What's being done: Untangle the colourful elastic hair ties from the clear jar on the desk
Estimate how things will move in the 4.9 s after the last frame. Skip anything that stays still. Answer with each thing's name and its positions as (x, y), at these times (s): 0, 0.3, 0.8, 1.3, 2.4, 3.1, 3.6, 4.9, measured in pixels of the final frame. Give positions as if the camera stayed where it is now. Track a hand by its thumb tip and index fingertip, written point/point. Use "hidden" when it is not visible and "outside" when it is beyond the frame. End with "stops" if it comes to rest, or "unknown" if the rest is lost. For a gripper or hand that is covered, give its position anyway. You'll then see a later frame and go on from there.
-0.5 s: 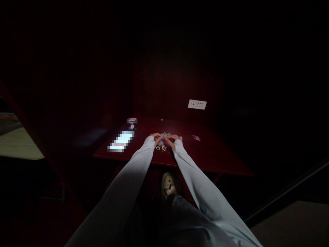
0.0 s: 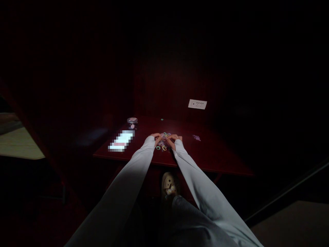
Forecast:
right hand: (164, 137)/(165, 140) (165, 136)/(165, 141) (165, 136)/(165, 140) (165, 136)/(165, 140) (166, 136)/(166, 140) (166, 136)/(166, 140) (168, 135)/(168, 139) (181, 132)/(181, 137)

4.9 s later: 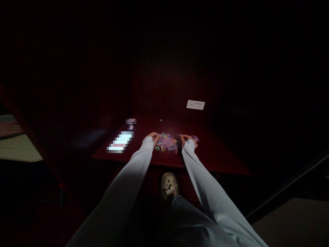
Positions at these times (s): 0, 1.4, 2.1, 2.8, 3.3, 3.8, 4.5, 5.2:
left hand: (158, 135)/(158, 139) (149, 133)/(151, 134) (151, 136)/(152, 135) (153, 137)/(154, 136) (161, 143)/(161, 138) (158, 138)/(159, 138) (159, 138)/(161, 137) (162, 138)/(162, 140)
right hand: (181, 133)/(180, 138) (164, 140)/(163, 140) (168, 139)/(168, 139) unknown

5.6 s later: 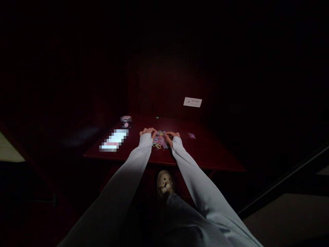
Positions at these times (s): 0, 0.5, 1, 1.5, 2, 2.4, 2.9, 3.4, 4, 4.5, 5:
right hand: (165, 134)/(163, 135) (165, 132)/(164, 138) (164, 134)/(164, 137) (165, 133)/(165, 137) (165, 134)/(165, 138) (169, 132)/(168, 137) (190, 130)/(188, 135) (195, 133)/(195, 138) (197, 132)/(196, 136) (201, 133)/(197, 138) (198, 136)/(196, 139)

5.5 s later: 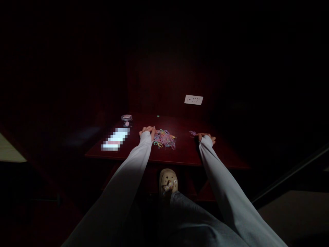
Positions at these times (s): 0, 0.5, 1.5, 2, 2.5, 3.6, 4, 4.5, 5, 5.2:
tangled bunch of colourful hair ties: (164, 139) (164, 139) (164, 139) (156, 137) stops
left hand: (153, 127)/(156, 135) (154, 127)/(156, 136) (142, 122)/(148, 129) (130, 123)/(145, 125) (131, 126)/(141, 127) (149, 137)/(148, 137) (150, 137)/(149, 136) (152, 138)/(152, 136) (152, 137)/(152, 138) (150, 134)/(151, 136)

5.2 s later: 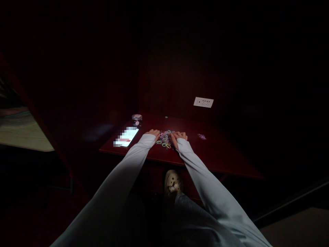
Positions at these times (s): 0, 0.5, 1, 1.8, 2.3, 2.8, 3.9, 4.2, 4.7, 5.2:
tangled bunch of colourful hair ties: (165, 139) (165, 139) (165, 139) (165, 139) (166, 139) (167, 140) (172, 140) (172, 140) (170, 140) (169, 140)
left hand: (158, 135)/(158, 136) (158, 136)/(156, 138) (158, 135)/(157, 137) (158, 136)/(159, 137) (161, 135)/(162, 136) (166, 136)/(167, 136) (163, 132)/(162, 134) (162, 131)/(161, 132) (161, 137)/(168, 134) (160, 135)/(163, 137)
right hand: (171, 135)/(169, 136) (171, 135)/(169, 136) (172, 135)/(169, 137) (172, 135)/(170, 138) (169, 136)/(167, 133) (168, 137)/(166, 138) (202, 135)/(201, 134) (185, 135)/(185, 138) (176, 133)/(174, 134) (172, 136)/(171, 138)

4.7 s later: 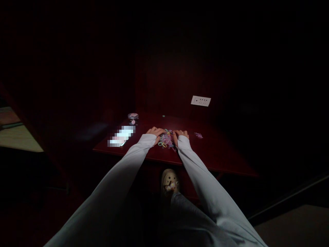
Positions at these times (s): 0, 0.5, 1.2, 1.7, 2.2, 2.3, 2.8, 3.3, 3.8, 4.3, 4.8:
left hand: (158, 136)/(165, 133) (157, 134)/(160, 136) (161, 137)/(156, 134) (160, 135)/(157, 133) (158, 130)/(156, 132) (158, 130)/(156, 132) (158, 130)/(156, 132) (163, 136)/(165, 136) (163, 137)/(165, 138) (163, 134)/(166, 132) (165, 139)/(170, 134)
right hand: (173, 132)/(171, 133) (169, 135)/(167, 137) (169, 135)/(168, 131) (166, 136)/(165, 137) (167, 135)/(166, 137) (169, 133)/(167, 137) (176, 127)/(172, 133) unknown

